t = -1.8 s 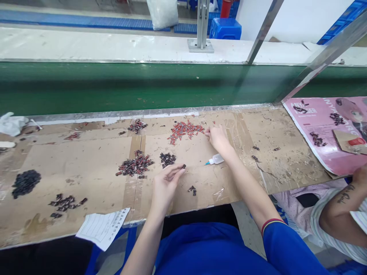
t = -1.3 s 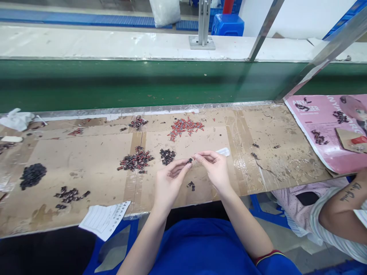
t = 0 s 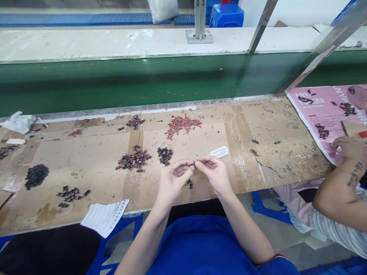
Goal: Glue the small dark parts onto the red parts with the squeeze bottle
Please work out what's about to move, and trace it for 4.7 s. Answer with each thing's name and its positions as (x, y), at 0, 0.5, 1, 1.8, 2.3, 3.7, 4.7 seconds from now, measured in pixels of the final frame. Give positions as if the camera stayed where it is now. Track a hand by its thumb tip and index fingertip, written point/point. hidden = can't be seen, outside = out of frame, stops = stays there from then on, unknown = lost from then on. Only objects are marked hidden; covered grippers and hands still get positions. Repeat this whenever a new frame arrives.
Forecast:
clear squeeze glue bottle with teal tip: (218, 153) (218, 153) (215, 154) (206, 160) (207, 160) (218, 157) (218, 157)
small dark part: (188, 182) (188, 182) (188, 168) (190, 168) (190, 168) (179, 169) (189, 160)
left hand: (197, 167)/(195, 164) (187, 179)/(189, 176) (187, 171)/(190, 170) (188, 169)/(186, 165) (188, 169)/(186, 166) (179, 171)/(176, 168) (191, 164)/(186, 161)
right hand: (193, 163)/(196, 161) (226, 156)/(229, 141) (214, 157)/(216, 153) (204, 160)/(208, 163) (206, 159)/(210, 164) unknown

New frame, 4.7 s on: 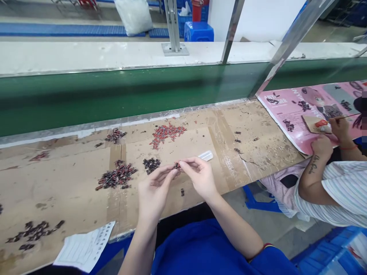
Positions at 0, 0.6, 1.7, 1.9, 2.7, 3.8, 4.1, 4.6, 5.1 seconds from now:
clear squeeze glue bottle with teal tip: (205, 157) (205, 157) (205, 157) (205, 157) (200, 164) stops
small dark part: (177, 166) (178, 167) (179, 171) (179, 174) hidden hidden hidden hidden hidden
small dark part: (182, 192) (182, 192) (182, 192) (182, 192) hidden (179, 175) stops
small red part: (178, 164) (179, 167) (179, 170) (180, 174) hidden hidden hidden hidden hidden
left hand: (180, 169)/(175, 167) (180, 170)/(176, 169) (183, 173)/(177, 171) (179, 176)/(174, 166) unknown
right hand: (179, 163)/(179, 163) (178, 168)/(179, 167) (180, 172)/(180, 169) (187, 173)/(184, 169) (199, 170)/(199, 158) (199, 165)/(202, 167) (196, 166)/(198, 168) stops

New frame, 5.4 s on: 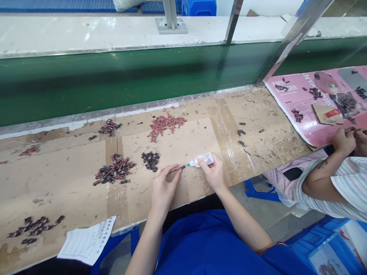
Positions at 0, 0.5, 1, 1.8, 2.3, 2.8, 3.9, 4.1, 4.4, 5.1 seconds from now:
clear squeeze glue bottle with teal tip: (202, 160) (203, 151) (203, 154) stops
bunch of small dark parts: (35, 227) (35, 227) (35, 227) (35, 227) (35, 227) (35, 227) (35, 227) (35, 227) (44, 216) hidden
small dark part: (183, 167) (168, 170) (151, 177) (161, 177) (170, 178) (174, 172) (230, 144) (249, 129) hidden hidden
small red part: hidden hidden hidden (165, 174) (172, 175) (176, 171) (231, 144) (250, 129) hidden hidden
left hand: (179, 170)/(179, 167) (166, 173)/(171, 169) (150, 179)/(156, 173) (160, 180)/(167, 175) (171, 178)/(176, 176) (179, 174)/(180, 173) (153, 169)/(139, 156) (77, 188)/(42, 193) (61, 202)/(47, 204) (45, 212)/(46, 235)
right hand: (198, 159)/(200, 161) (196, 150)/(200, 143) (163, 133)/(164, 132) (163, 176)/(164, 176) (170, 175)/(170, 176) (175, 172)/(174, 172) (235, 145)/(233, 144) (252, 131)/(251, 126) (240, 129)/(250, 121) (200, 157)/(201, 151)

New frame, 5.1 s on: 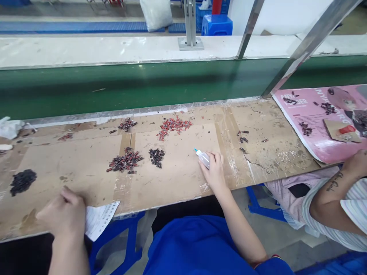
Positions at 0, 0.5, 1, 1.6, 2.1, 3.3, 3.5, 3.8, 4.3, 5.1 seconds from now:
clear squeeze glue bottle with teal tip: (204, 159) (214, 156) (224, 157) (214, 152) (205, 156) (204, 156) (205, 155) (204, 156) (198, 148) (191, 153)
small dark part: hidden hidden hidden (186, 156) (187, 158) (187, 157) (187, 157) (186, 157) (168, 158) (156, 161)
left hand: (65, 188)/(62, 207) (193, 161)/(190, 166) (186, 159)/(185, 158) (183, 155)/(186, 152) (184, 158)/(187, 158) (184, 158)/(187, 159) (184, 158)/(187, 159) (184, 158)/(187, 159) (164, 159)/(167, 158) (154, 165)/(156, 161)
right hand: (201, 160)/(202, 154) (211, 157)/(214, 153) (219, 157)/(222, 154) (209, 150)/(211, 150) (200, 154)/(205, 160) (200, 154)/(204, 160) (202, 153)/(205, 159) (199, 154)/(203, 159) (197, 146)/(202, 143) (179, 135)/(175, 134)

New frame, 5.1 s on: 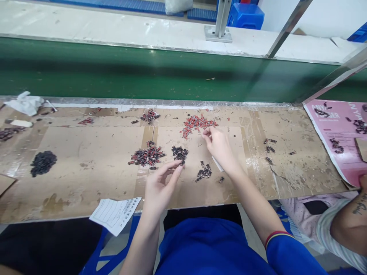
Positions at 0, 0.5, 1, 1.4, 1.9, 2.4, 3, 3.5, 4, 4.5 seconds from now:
clear squeeze glue bottle with teal tip: (217, 163) (217, 163) (217, 163) (217, 163) (217, 163) (220, 161) (230, 157) (224, 158) (223, 158) (232, 156)
small dark part: (182, 163) (199, 168) (205, 172) (208, 172) (254, 157) hidden hidden hidden hidden hidden
small red part: (201, 133) (200, 167) (206, 171) (209, 172) (254, 157) hidden hidden hidden hidden hidden
left hand: (181, 167)/(181, 163) (197, 175)/(198, 170) (205, 179)/(205, 173) (207, 176)/(207, 172) (209, 163)/(209, 155) (200, 166)/(199, 165) (197, 164)/(199, 160) stops
right hand: (203, 137)/(199, 135) (202, 166)/(200, 166) (207, 171)/(207, 168) (210, 172)/(211, 169) (260, 157)/(257, 153) (212, 163)/(216, 162) (224, 154)/(224, 158) (219, 156)/(219, 159) (219, 156)/(219, 158) (229, 154)/(228, 155)

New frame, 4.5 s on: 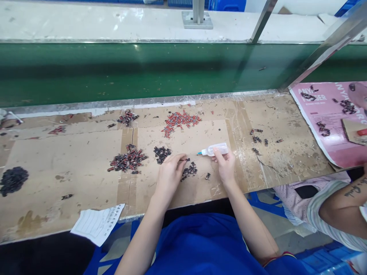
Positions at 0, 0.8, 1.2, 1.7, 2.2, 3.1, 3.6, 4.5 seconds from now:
clear squeeze glue bottle with teal tip: (216, 150) (223, 152) (223, 152) (223, 152) (223, 152) (223, 152) (223, 152) (237, 157)
pile of small red parts: (181, 121) (181, 121) (181, 121) (181, 121) (181, 121) (181, 121) (187, 120) (198, 131)
small dark part: (188, 160) (165, 163) (169, 156) (180, 157) (184, 157) (193, 161) hidden hidden
small red part: hidden (168, 131) (169, 143) (180, 156) (184, 157) (193, 161) hidden hidden
left hand: (184, 160)/(187, 157) (162, 166)/(166, 163) (168, 162)/(170, 157) (182, 162)/(182, 158) (185, 164)/(186, 159) (193, 165)/(195, 162) (190, 128)/(183, 114) (198, 141)/(201, 133)
right hand: (214, 148)/(215, 149) (171, 135)/(170, 137) (169, 144)/(168, 143) (178, 153)/(183, 155) (183, 155)/(187, 156) (195, 162)/(193, 159) (252, 143)/(252, 138) (231, 163)/(230, 152)

